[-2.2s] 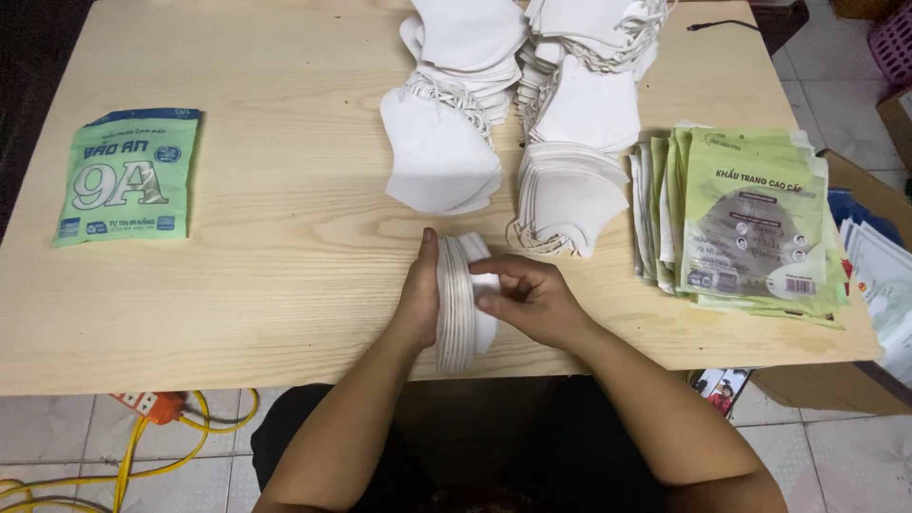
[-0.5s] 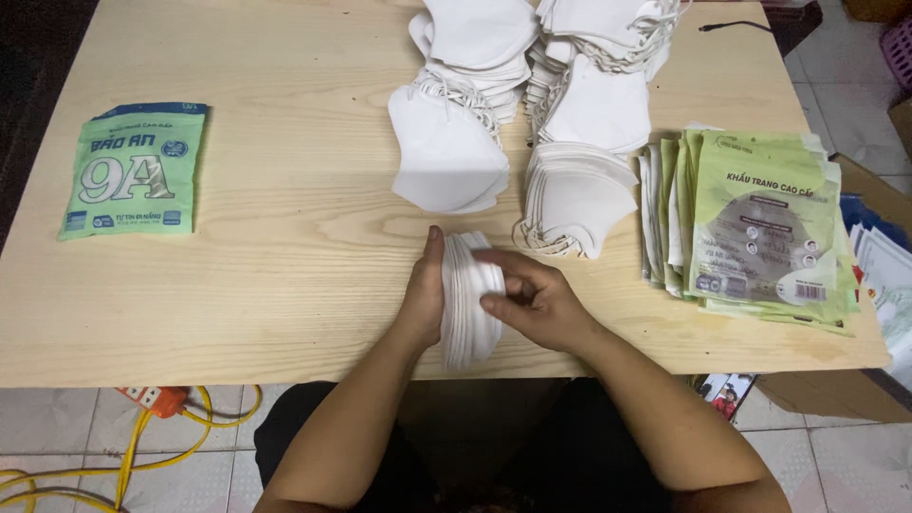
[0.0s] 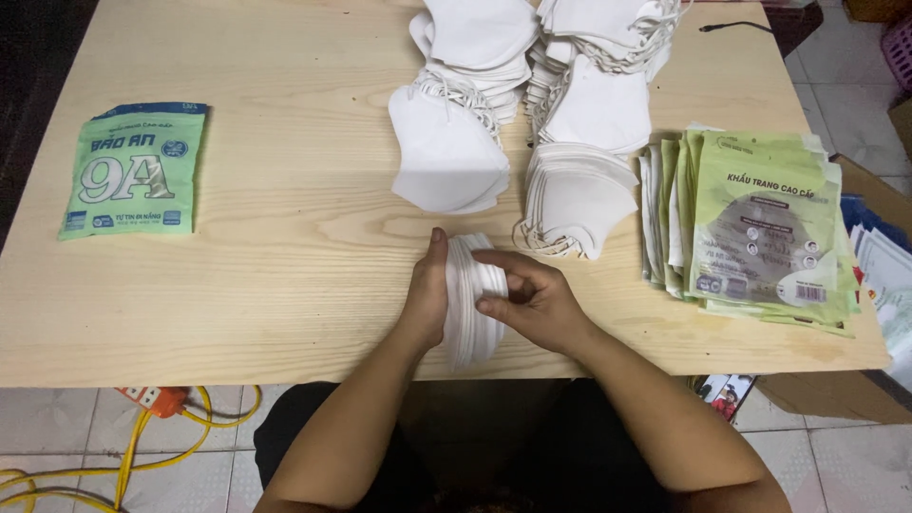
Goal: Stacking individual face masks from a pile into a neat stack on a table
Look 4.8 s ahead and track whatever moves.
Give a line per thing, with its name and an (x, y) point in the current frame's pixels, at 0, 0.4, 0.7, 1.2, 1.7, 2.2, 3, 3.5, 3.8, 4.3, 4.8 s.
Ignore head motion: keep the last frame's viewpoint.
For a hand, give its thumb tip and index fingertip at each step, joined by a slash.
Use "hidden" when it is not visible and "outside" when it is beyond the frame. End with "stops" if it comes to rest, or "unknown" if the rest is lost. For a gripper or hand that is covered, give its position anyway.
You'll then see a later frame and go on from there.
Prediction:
stack of white face masks: (472, 298) (473, 298) (474, 297) (475, 297) (476, 298) (477, 303) (492, 262) (499, 276) (424, 248) (356, 224) (275, 225)
light green mask pouch with clear window: (762, 225) (762, 225) (762, 225) (762, 225) (762, 225) (762, 225) (762, 225) (762, 225) (762, 225) (782, 229) (502, 306)
left hand: (443, 222)/(478, 242) (444, 226)/(479, 245) (443, 228)/(477, 248) (448, 229)/(479, 249) (449, 229)/(475, 251) (482, 249)/(472, 246) (496, 296)/(489, 266) (473, 297)/(463, 280) (448, 280)/(440, 273) (397, 267)/(380, 236) (332, 262)/(315, 225)
right hand: (482, 307)/(480, 258) (489, 292)/(477, 268) (475, 306)/(473, 267) (478, 299)/(476, 263) (477, 296)/(473, 258) (483, 290)/(489, 235) (516, 291)/(530, 225) (534, 282)/(532, 235) (730, 272)/(724, 244) (710, 289)/(710, 274) (426, 282)/(425, 272)

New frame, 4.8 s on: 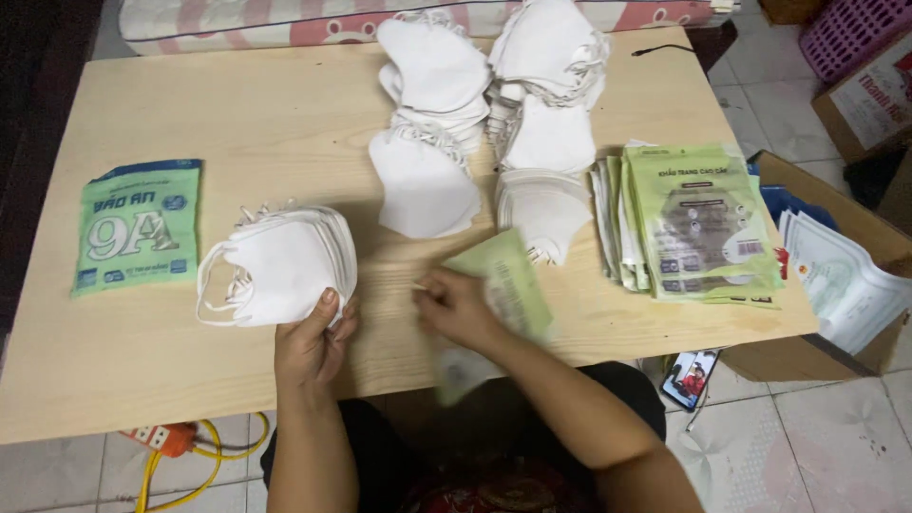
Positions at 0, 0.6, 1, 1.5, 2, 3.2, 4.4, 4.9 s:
stack of white face masks: (288, 266) (469, 307) (511, 268) (474, 315) (475, 296) (455, 337) (440, 374) (439, 345)
light green mask pouch with clear window: (484, 313) (390, 289) (401, 293) (403, 310) (378, 329) (375, 344) (438, 364) (445, 326)
left hand: (338, 292)/(320, 263) (464, 339)/(471, 332) (445, 307)/(430, 294) (459, 324)/(444, 303) (426, 331)/(418, 306) (443, 344)/(447, 306) (433, 340)/(432, 323) (380, 314)/(390, 309)
right hand: (418, 300)/(416, 291) (496, 321)/(471, 292) (516, 275)/(513, 255) (481, 317)/(471, 295) (480, 300)/(483, 284) (434, 338)/(434, 318) (432, 321)/(420, 300) (509, 298)/(544, 222)

